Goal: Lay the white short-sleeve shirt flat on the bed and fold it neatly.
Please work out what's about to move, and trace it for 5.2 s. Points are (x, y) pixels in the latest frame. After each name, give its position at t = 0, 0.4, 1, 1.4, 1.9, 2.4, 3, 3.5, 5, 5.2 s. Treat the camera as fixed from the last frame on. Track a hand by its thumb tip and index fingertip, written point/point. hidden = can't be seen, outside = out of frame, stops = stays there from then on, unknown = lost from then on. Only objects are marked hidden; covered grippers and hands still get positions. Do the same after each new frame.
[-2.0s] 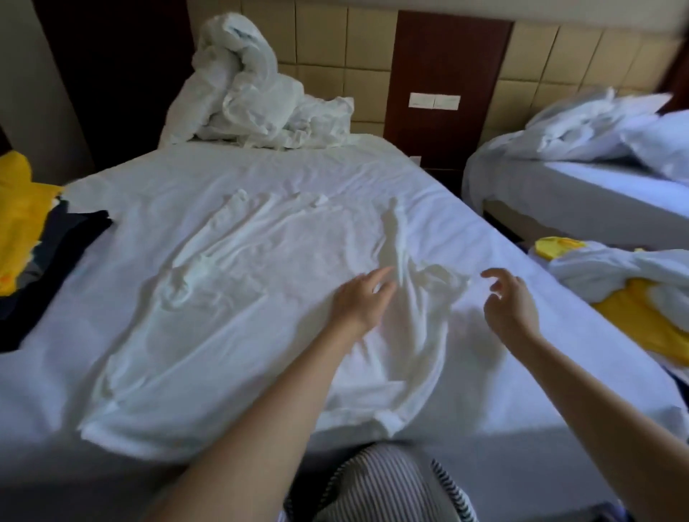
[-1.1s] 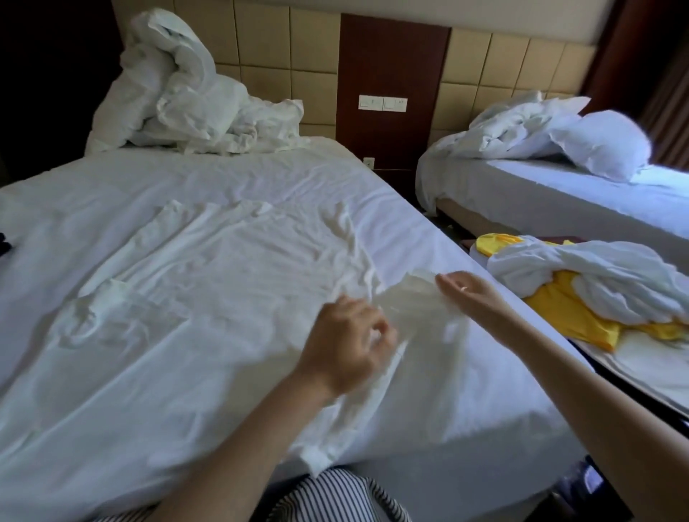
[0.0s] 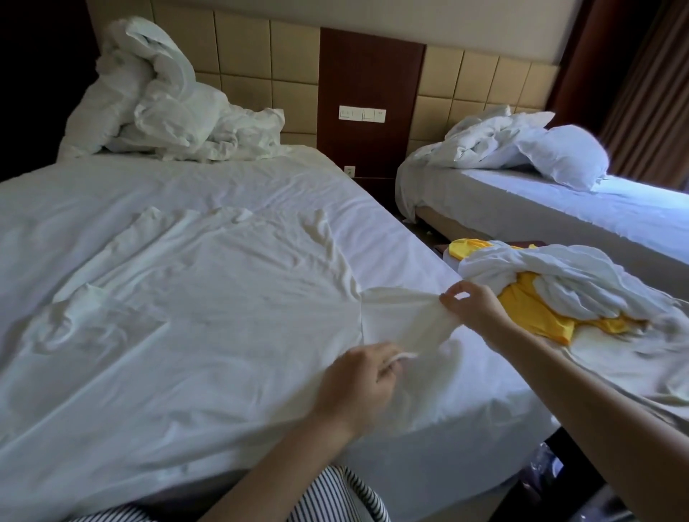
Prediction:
off-white short-sleeve shirt: (199, 336) (198, 336) (173, 344) (177, 332) (174, 335) (174, 335) (179, 339) (163, 354) (161, 402) (184, 332)
left hand: (409, 358)/(412, 354) (402, 338)/(399, 353) (236, 363)/(242, 371) (285, 294)/(266, 292) (282, 288)/(291, 267) (247, 289)/(254, 265) (219, 322)/(220, 293) (173, 438)/(196, 383) outside outside
right hand: (439, 292)/(441, 296) (435, 283)/(440, 266) (281, 345)/(291, 316) (276, 398)/(278, 358) (287, 394)/(281, 373) (284, 400)/(281, 373) (269, 442)/(274, 367) (273, 512)/(270, 385) (371, 289)/(374, 313) (335, 221)/(358, 257)

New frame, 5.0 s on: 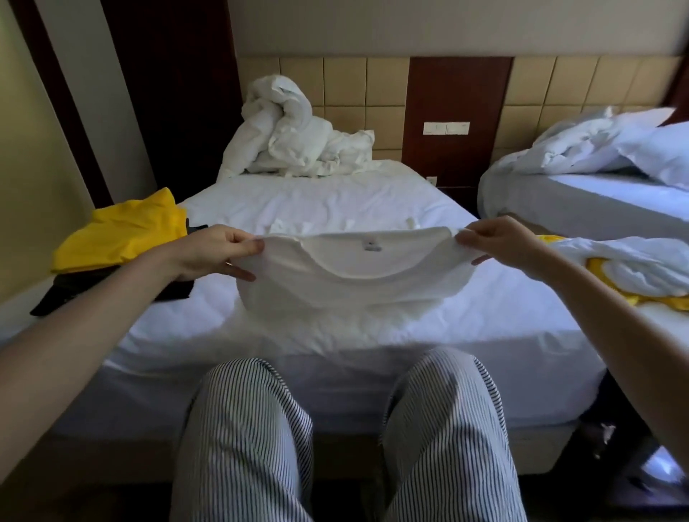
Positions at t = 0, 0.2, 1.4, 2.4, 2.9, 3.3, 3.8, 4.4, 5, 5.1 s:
off-white short-sleeve shirt: (355, 278) (352, 259) (340, 274) (349, 252) (347, 258) (347, 253) (347, 227) (340, 254) stops
left hand: (270, 242)/(272, 255) (277, 214)/(270, 229) (326, 213)/(320, 212) (354, 246)/(345, 243) (343, 243)/(346, 247) (321, 196)/(326, 210) (287, 175)/(287, 172) (289, 281)/(286, 274) (279, 273)/(270, 287) (277, 274)/(262, 291)
right hand: (457, 234)/(458, 250) (435, 203)/(448, 224) (373, 210)/(376, 207) (354, 266)/(370, 260) (345, 263)/(358, 272) (384, 208)/(380, 209) (402, 183)/(405, 188) (400, 278)/(404, 282) (410, 273)/(417, 279) (410, 271)/(415, 281)

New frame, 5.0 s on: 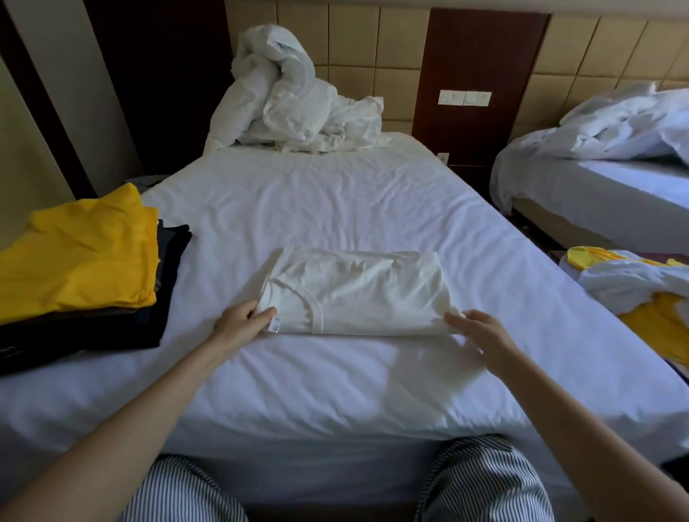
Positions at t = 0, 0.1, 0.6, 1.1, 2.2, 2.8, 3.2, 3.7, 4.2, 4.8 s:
off-white short-sleeve shirt: (357, 293) (357, 294) (353, 295) (360, 299) (354, 296) (358, 293) (335, 307) (336, 327) (318, 332) (71, 214)
left hand: (278, 309)/(266, 324) (275, 311)/(255, 330) (266, 304)/(250, 299) (325, 266)/(316, 270) (308, 268)/(309, 258) (292, 308)/(271, 292) (254, 274)/(254, 259) (307, 320)/(272, 300) (275, 304)/(259, 277) (29, 161)/(13, 120)
right hand: (446, 317)/(456, 328) (446, 314)/(453, 329) (448, 320)/(456, 317) (428, 264)/(431, 274) (398, 283)/(397, 265) (408, 333)/(400, 312) (338, 356)/(338, 358) (340, 294)/(353, 280) (335, 283)/(338, 292) (124, 175)/(147, 167)

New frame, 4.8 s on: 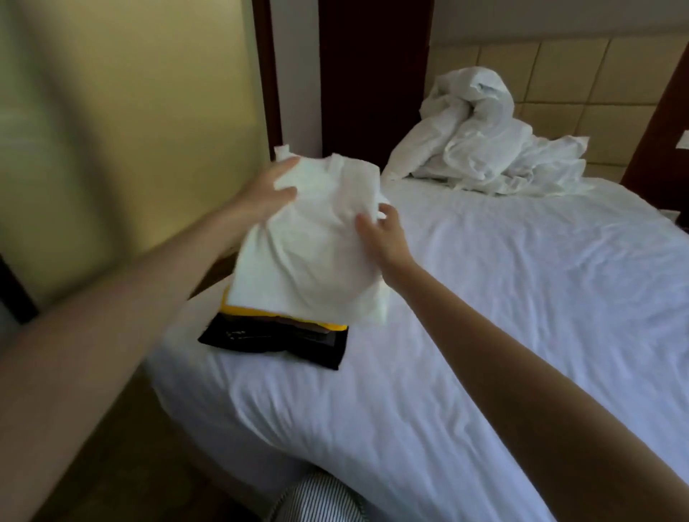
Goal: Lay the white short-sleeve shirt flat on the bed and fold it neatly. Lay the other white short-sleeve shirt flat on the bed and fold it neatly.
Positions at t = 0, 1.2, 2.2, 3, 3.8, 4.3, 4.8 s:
off-white short-sleeve shirt: (314, 242) (295, 287) (297, 266) stops
left hand: (296, 194)/(293, 162) (328, 248)/(324, 237) (349, 312)/(352, 294) outside outside outside outside
right hand: (358, 215)/(373, 208) (264, 301)/(296, 264) (357, 317)/(359, 287) outside outside outside outside

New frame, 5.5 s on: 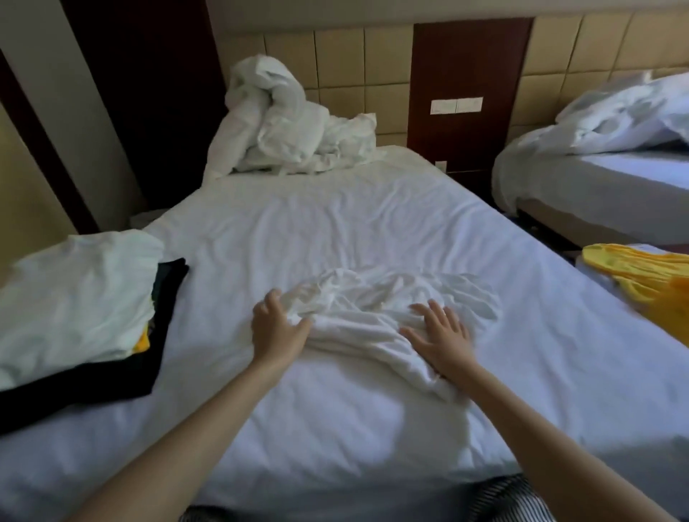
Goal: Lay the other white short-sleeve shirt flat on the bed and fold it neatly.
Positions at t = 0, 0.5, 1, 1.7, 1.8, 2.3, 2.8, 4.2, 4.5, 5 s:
white short-sleeve shirt with signature logo: (382, 317) (388, 320) (399, 311) (372, 279) (380, 285) (410, 304) (426, 265) (413, 342) (405, 272) (384, 86)
left hand: (310, 316)/(282, 299) (337, 317)/(347, 292) (346, 287)/(336, 296) (263, 208)/(253, 225) (274, 219)/(274, 237) (302, 256)/(290, 262) (290, 180)/(268, 164) (300, 341)/(301, 326) (319, 227)/(320, 221) (266, 50)/(278, 37)
right hand: (401, 329)/(410, 306) (422, 323)/(415, 319) (425, 220)/(418, 231) (452, 241)/(466, 244) (458, 233)/(471, 232) (510, 284)/(539, 276) (528, 138)/(520, 142) (464, 282)/(476, 283) (452, 231)/(458, 217) (492, 52)/(486, 50)

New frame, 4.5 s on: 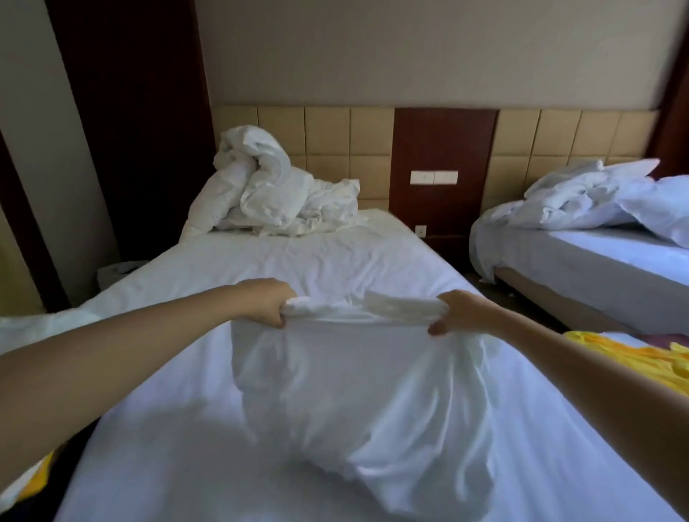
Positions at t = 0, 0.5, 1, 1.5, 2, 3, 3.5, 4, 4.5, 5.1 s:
white short-sleeve shirt with signature logo: (371, 393) (353, 192) (355, 361) (356, 382) (365, 430) (360, 499) (356, 483) (346, 471) (345, 475) (353, 471)
left hand: (283, 320)/(285, 313) (237, 145)/(250, 134) (276, 442)/(283, 408) (277, 475)/(285, 440) outside/(255, 512) outside (237, 482)/(218, 454) (144, 468)/(159, 453) (116, 467)/(97, 425) (107, 429)/(112, 414)
right hand: (427, 330)/(433, 313) (461, 159)/(455, 158) (418, 452)/(418, 398) (438, 443)/(437, 433) outside outside outside outside outside outside

